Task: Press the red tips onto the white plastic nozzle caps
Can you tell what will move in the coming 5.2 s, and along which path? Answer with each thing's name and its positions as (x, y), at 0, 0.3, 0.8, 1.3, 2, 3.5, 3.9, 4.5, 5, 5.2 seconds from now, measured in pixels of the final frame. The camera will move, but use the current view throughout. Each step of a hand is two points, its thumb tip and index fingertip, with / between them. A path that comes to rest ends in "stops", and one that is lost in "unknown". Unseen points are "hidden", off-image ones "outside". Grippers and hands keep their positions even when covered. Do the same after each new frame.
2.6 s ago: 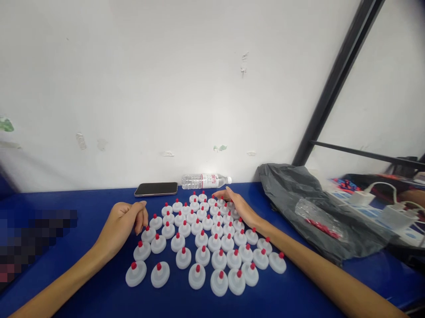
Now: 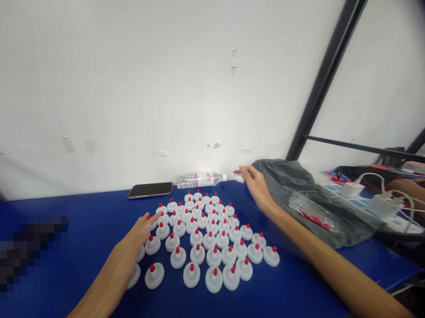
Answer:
white plastic nozzle cap: (239, 178) (235, 182) (237, 183) (242, 177) (246, 176) (245, 180) (244, 179) (244, 177) (244, 175) (221, 210)
small red tip: (235, 172) hidden hidden hidden hidden hidden hidden hidden (243, 170) (212, 205)
bunch of white nozzle caps with red tips: (206, 237) (210, 235) (216, 237) (213, 234) (205, 222) (206, 217) (213, 218) stops
right hand: (236, 169)/(234, 173) (235, 169)/(232, 180) (233, 172)/(231, 173) (242, 166)/(238, 169) (242, 167)/(241, 165) (236, 171)/(236, 168) (237, 171)/(238, 168) (238, 170)/(238, 173) (238, 175)/(232, 163) (207, 226)/(205, 202)

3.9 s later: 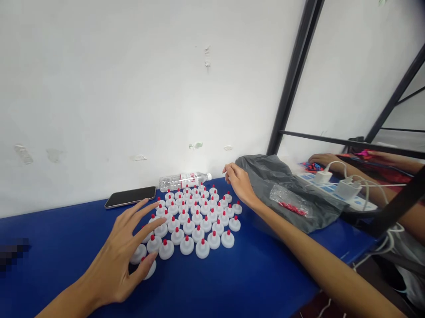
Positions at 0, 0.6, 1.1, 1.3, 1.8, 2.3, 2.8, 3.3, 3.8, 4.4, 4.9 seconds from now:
white plastic nozzle cap: (226, 177) (224, 175) (223, 174) (199, 212) (178, 266) (174, 284) (171, 273) (169, 292) (158, 297) (152, 299) (153, 301)
small red tip: hidden hidden (221, 169) (188, 207) (161, 266) hidden hidden hidden (115, 229) (119, 231) hidden
left hand: (153, 245)/(167, 219) (147, 215)/(157, 198) (130, 205)/(134, 198) (127, 231)/(137, 220) (141, 268)/(153, 270) (158, 288)/(162, 297) (157, 259)/(163, 280) (121, 216)/(108, 229) (122, 231)/(127, 231) (118, 232)/(123, 232) (119, 231)/(116, 238)
right hand: (219, 170)/(220, 166) (219, 169)/(220, 172) (217, 174)/(211, 162) (185, 229)/(182, 206) (153, 315)/(170, 266) outside/(172, 271) (155, 297)/(172, 274) outside/(149, 304) outside/(149, 315) outside outside/(157, 307)

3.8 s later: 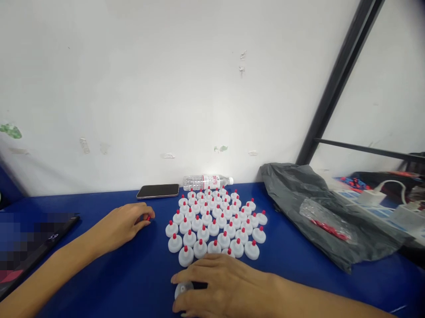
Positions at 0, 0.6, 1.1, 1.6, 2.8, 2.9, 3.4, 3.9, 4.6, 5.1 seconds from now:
white plastic nozzle cap: (184, 291) (180, 291) (180, 294) (167, 271) stops
white plastic nozzle cap: (172, 230) (172, 230) (172, 230) (172, 230) (198, 262) (197, 260) (199, 258) (219, 215) (187, 293) (174, 286)
small red tip: (171, 223) (171, 223) (171, 223) (171, 223) hidden hidden hidden hidden (134, 224) (135, 225)
left hand: (151, 220)/(154, 221) (148, 220)/(151, 221) (149, 219)/(145, 226) (154, 213)/(155, 214) (180, 255)/(181, 276) (180, 253)/(182, 274) (189, 254)/(184, 272) (141, 189)/(125, 213) (133, 223)/(134, 223) (136, 224)/(136, 222)
right hand: outside/(175, 306) outside/(163, 309) outside/(181, 300) (182, 314)/(174, 292) (186, 285)/(187, 248) (187, 281)/(188, 246) (190, 273)/(192, 243) (215, 223)/(210, 211) outside/(186, 286) outside/(187, 293)

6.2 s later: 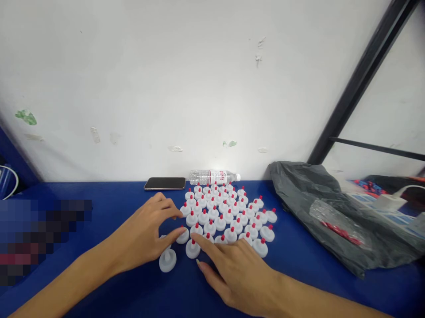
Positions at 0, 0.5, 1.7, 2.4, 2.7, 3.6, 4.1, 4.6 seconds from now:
white plastic nozzle cap: (164, 244) (164, 244) (164, 244) (164, 244) (164, 244) (164, 244) (164, 244) (169, 232)
white plastic nozzle cap: (167, 260) (167, 260) (167, 260) (167, 260) (167, 260) (167, 260) (167, 260) (165, 248)
white plastic nozzle cap: (183, 235) (207, 244) (214, 250) (204, 267) (197, 278) (193, 292) (176, 282) (170, 265)
small red tip: (188, 232) (194, 235) hidden hidden (135, 217) (135, 217) hidden hidden
left hand: (185, 228)/(184, 222) (195, 236)/(201, 241) unknown
right hand: (201, 267)/(192, 236) (194, 269)/(198, 224) (213, 249)/(214, 230) (204, 278)/(195, 260) (195, 301)/(187, 269) outside/(204, 302) outside/(180, 298) outside/(175, 278)

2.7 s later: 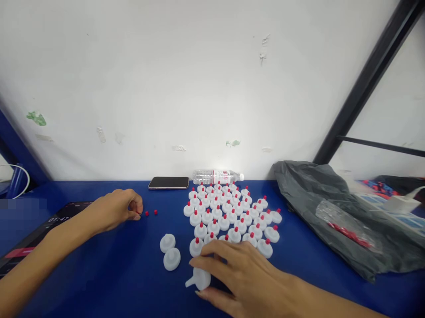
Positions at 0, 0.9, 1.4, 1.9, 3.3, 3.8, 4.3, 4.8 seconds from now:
white plastic nozzle cap: (167, 242) (167, 242) (167, 242) (173, 231) (173, 211) stops
white plastic nozzle cap: (171, 259) (171, 259) (171, 259) (168, 246) (161, 221) stops
white plastic nozzle cap: (201, 277) (197, 291) (180, 281) (174, 263) (176, 220) stops
white plastic nozzle cap: (197, 247) (197, 247) (197, 247) (197, 247) (195, 252) (209, 249) (209, 255) (208, 256)
left hand: (140, 214)/(136, 211) (145, 207)/(139, 207) (163, 236)/(150, 240) (161, 259)/(154, 272) (204, 246)/(198, 256) (203, 247)/(203, 250) (200, 251)/(195, 264) (202, 250)/(189, 268)
right hand: (198, 300)/(190, 268) outside/(208, 302) outside/(184, 297) outside/(178, 277) (218, 242)/(210, 239) (205, 260)/(204, 241) (208, 263)/(206, 250) (207, 262)/(204, 248)

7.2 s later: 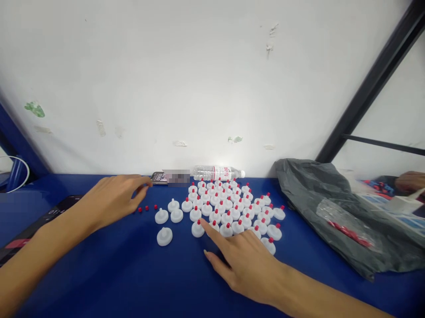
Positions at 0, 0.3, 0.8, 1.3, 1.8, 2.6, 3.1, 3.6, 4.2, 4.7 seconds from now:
white plastic nozzle cap: (198, 229) (193, 262) (202, 270) (212, 278) (211, 275) (198, 271) (192, 250) (192, 250) (192, 250) hidden
white plastic nozzle cap: (213, 229) (213, 229) (213, 229) (213, 229) (213, 229) (213, 229) (213, 229) (207, 248) (204, 253) (202, 255)
small red tip: (199, 222) (194, 255) hidden hidden hidden (123, 211) stops
left hand: (146, 186)/(151, 188) (181, 228)/(174, 233) (200, 260)/(195, 275) (207, 262)/(194, 289) (123, 155)/(103, 175) (126, 203)/(118, 201) (129, 205)/(121, 202) (144, 186)/(142, 194) (189, 248)/(187, 256) (184, 232)/(183, 240)
right hand: (210, 254)/(201, 222) (200, 274)/(197, 253) (194, 289)/(210, 270) (209, 292)/(215, 283) (208, 283)/(209, 270) (197, 304)/(212, 299) (211, 253)/(201, 237) (210, 249)/(211, 241) (205, 261)/(207, 251) (206, 264)/(206, 259)

